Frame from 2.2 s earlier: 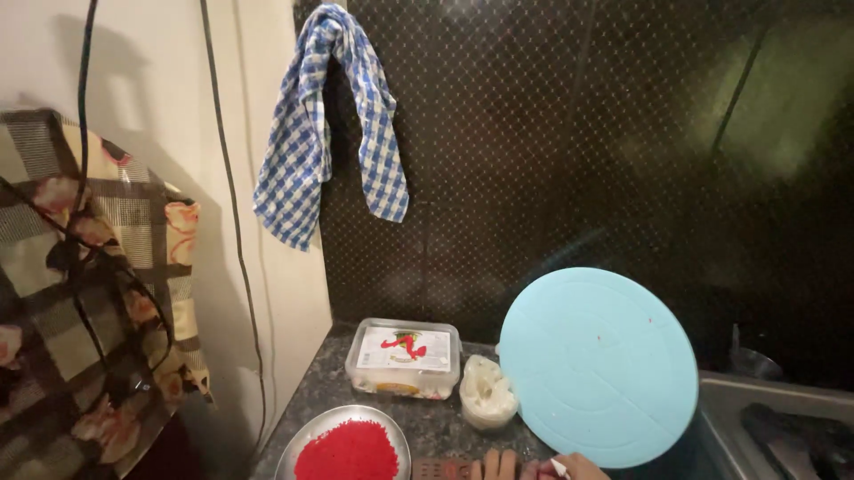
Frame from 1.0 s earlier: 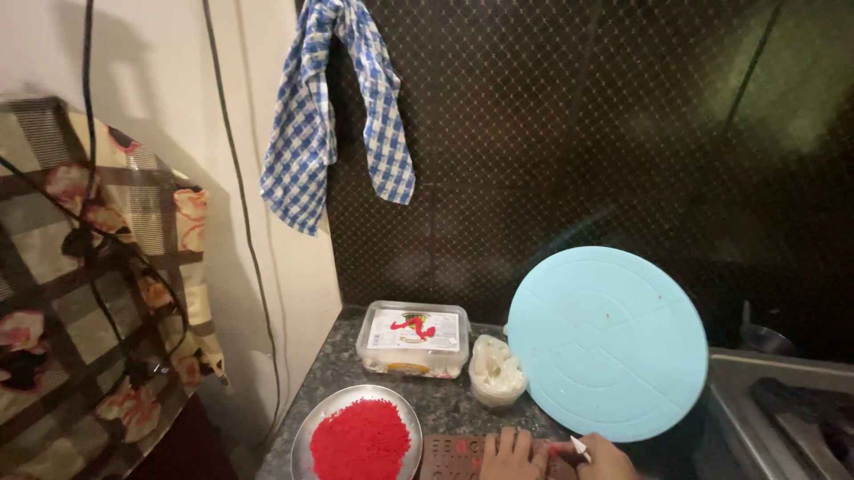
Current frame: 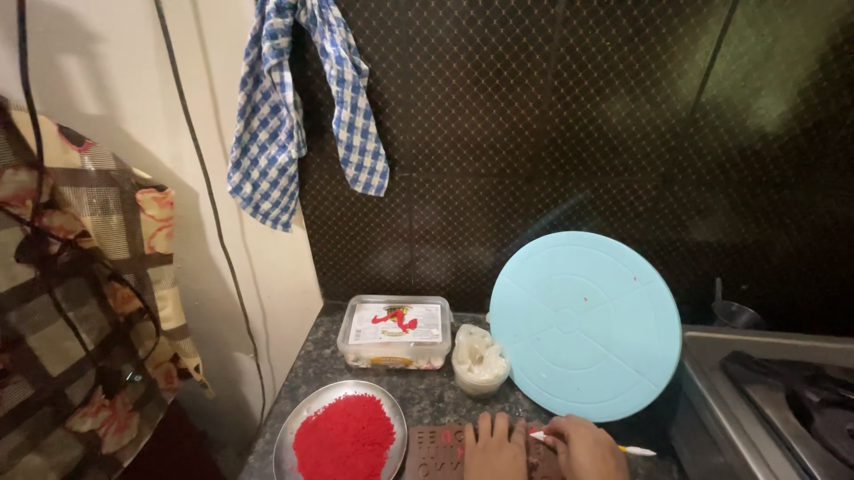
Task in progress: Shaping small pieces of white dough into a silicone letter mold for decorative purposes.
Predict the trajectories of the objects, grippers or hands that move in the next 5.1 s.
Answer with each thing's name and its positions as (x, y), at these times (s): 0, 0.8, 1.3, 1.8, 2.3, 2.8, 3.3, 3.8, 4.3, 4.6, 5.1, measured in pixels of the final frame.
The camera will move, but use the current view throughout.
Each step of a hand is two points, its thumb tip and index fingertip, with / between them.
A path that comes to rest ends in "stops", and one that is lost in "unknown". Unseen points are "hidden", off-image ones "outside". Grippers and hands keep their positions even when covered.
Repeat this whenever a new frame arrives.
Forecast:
yellow modelling tool with white tips: (592, 444) (595, 440) (595, 445) (596, 462) (590, 446) (588, 439) (590, 440) (594, 444) (595, 443) (593, 436) (588, 437)

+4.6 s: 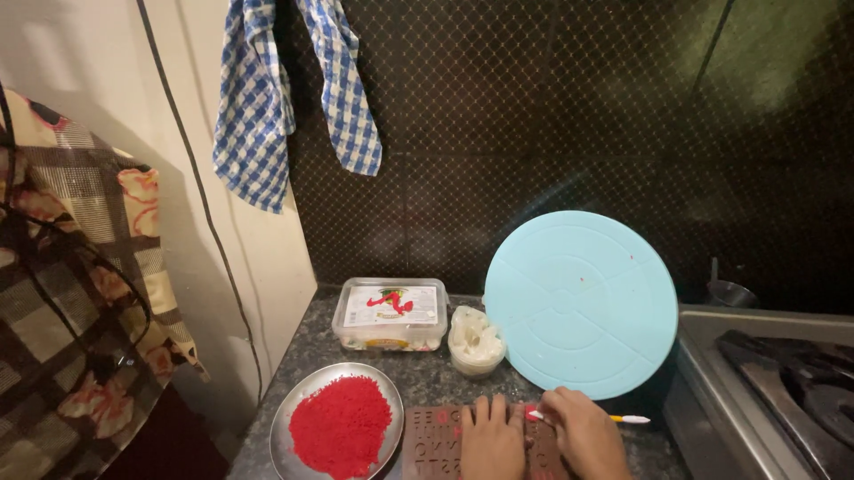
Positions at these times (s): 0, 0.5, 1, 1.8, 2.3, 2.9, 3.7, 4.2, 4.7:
yellow modelling tool with white tips: (590, 417) (585, 418) (590, 427) (588, 425) (586, 408) (604, 440) (584, 433) (593, 443) (600, 428)
right hand: (548, 415)/(548, 406) (544, 414)/(540, 406) (547, 405)/(545, 403) (544, 414)/(541, 404) (548, 414)/(539, 402) (558, 410)/(557, 405) (540, 396)/(548, 392) (559, 427)/(538, 401) (547, 415)/(543, 400)

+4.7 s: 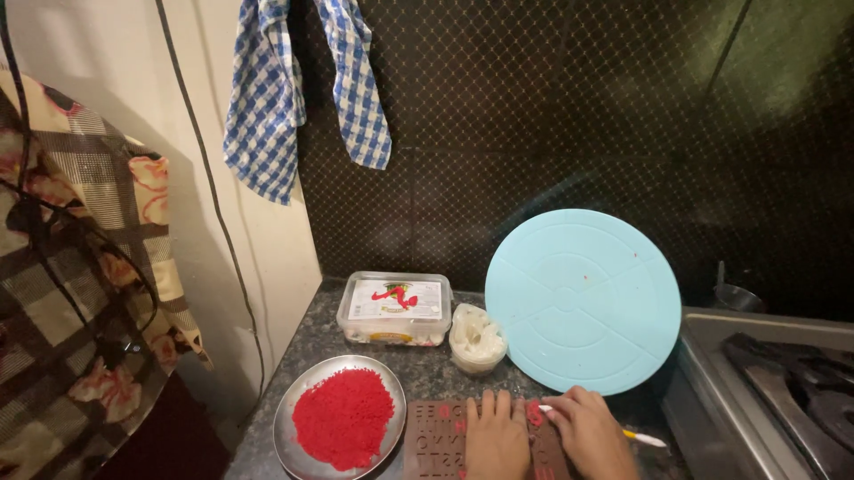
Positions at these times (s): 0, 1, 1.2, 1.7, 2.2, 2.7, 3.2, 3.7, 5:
yellow modelling tool with white tips: (602, 427) (596, 430) (586, 423) (596, 444) (592, 441) (608, 443) (589, 429) (562, 398) (434, 306)
red fondant scraps: (395, 295) (395, 295) (395, 295) (395, 295) (395, 295) (395, 295) (395, 295) (395, 295) (418, 304)
left hand: (524, 425)/(517, 397) (521, 421)/(516, 400) (520, 421)/(516, 399) (523, 422)/(518, 398) (525, 426)/(519, 399) (531, 431)/(523, 400) (488, 393)/(480, 370) (407, 342)/(400, 331) (397, 262)/(402, 296)
right hand: (549, 413)/(546, 398) (544, 394)/(550, 391) (551, 409)/(532, 391) (564, 438)/(540, 411) (556, 438)/(537, 408) (555, 429)/(553, 412) (536, 412)/(552, 406) (548, 400)/(548, 396) (405, 308)/(429, 297)

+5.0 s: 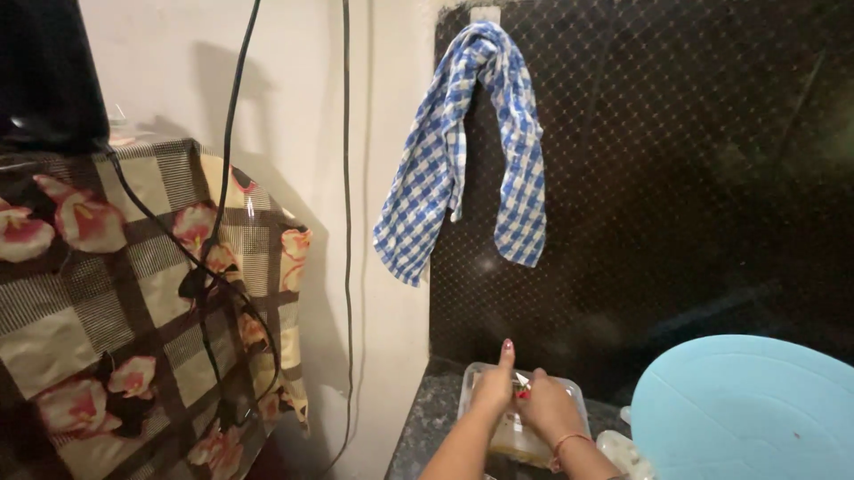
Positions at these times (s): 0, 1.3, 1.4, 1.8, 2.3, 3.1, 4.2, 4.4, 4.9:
yellow modelling tool with white tips: (531, 392) (657, 460) outside outside outside stops
red fondant scraps: (523, 393) (554, 408) stops
left hand: (504, 342)/(500, 377) (550, 396)/(555, 406) (559, 427)/(562, 436) outside outside outside outside outside outside
right hand: (510, 398)/(535, 387) (605, 430)/(612, 429) (627, 477)/(627, 462) outside outside outside outside outside outside

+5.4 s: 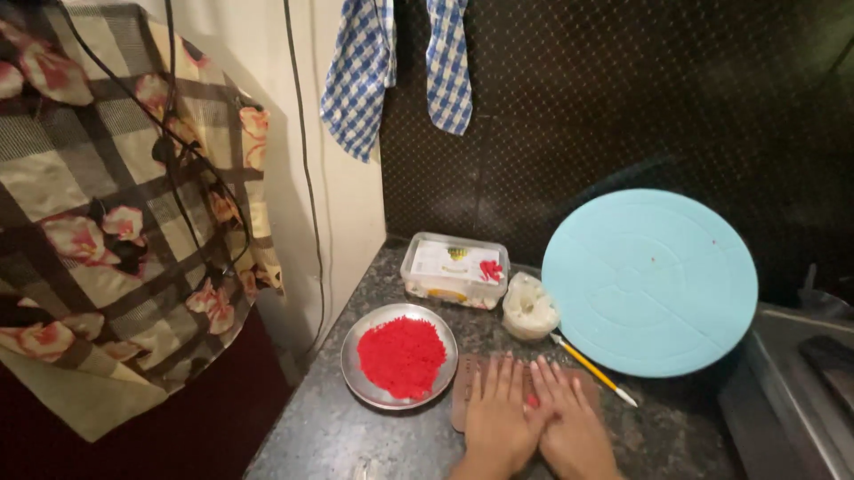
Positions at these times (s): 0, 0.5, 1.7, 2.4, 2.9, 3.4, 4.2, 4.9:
brown silicone letter mold: (528, 397) (528, 397) (523, 417) stops
left hand: (547, 386)/(512, 342) (546, 399)/(516, 361) (500, 371)/(490, 363) (523, 408)/(520, 396) (522, 409)/(523, 398) (525, 412)/(528, 399) (519, 406)/(509, 394) (511, 398)/(501, 365)
right hand: (536, 411)/(537, 369) (549, 407)/(551, 364) (529, 403)/(534, 391) (552, 382)/(553, 363) (544, 415)/(529, 386) (540, 410)/(532, 388) (529, 411)/(529, 381) (535, 396)/(526, 393)

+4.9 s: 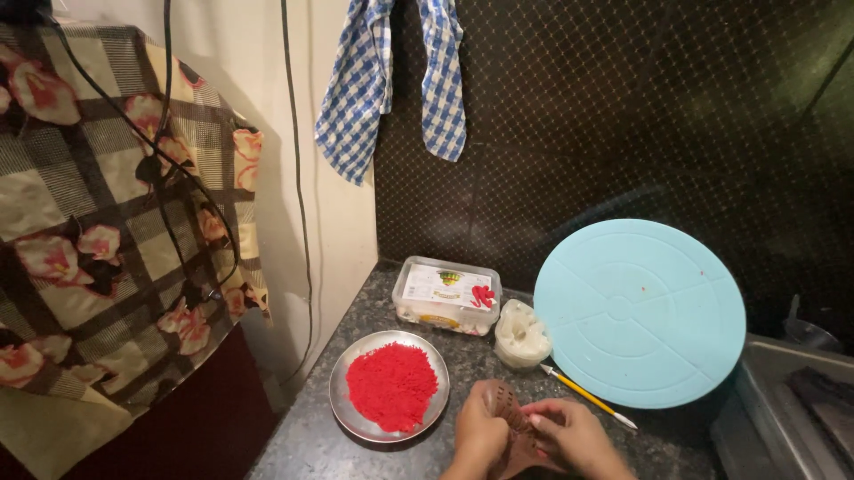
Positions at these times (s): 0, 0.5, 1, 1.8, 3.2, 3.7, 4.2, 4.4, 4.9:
red fondant letter H: (531, 419) (540, 405) (517, 392) (468, 360) (427, 277) (426, 279) (426, 280) (424, 278) (419, 275)
left hand: (507, 422)/(497, 389) (507, 425)/(475, 399) (496, 374)/(508, 384) (461, 349)/(473, 345) (410, 265)/(422, 268) stops
right hand: (531, 420)/(521, 417) (558, 402)/(539, 394) (526, 396)/(512, 369) (477, 362)/(476, 352) (431, 275)/(436, 277) (442, 293)/(436, 283) (434, 298)/(432, 286) (434, 297)/(430, 285) (434, 289)/(434, 276)

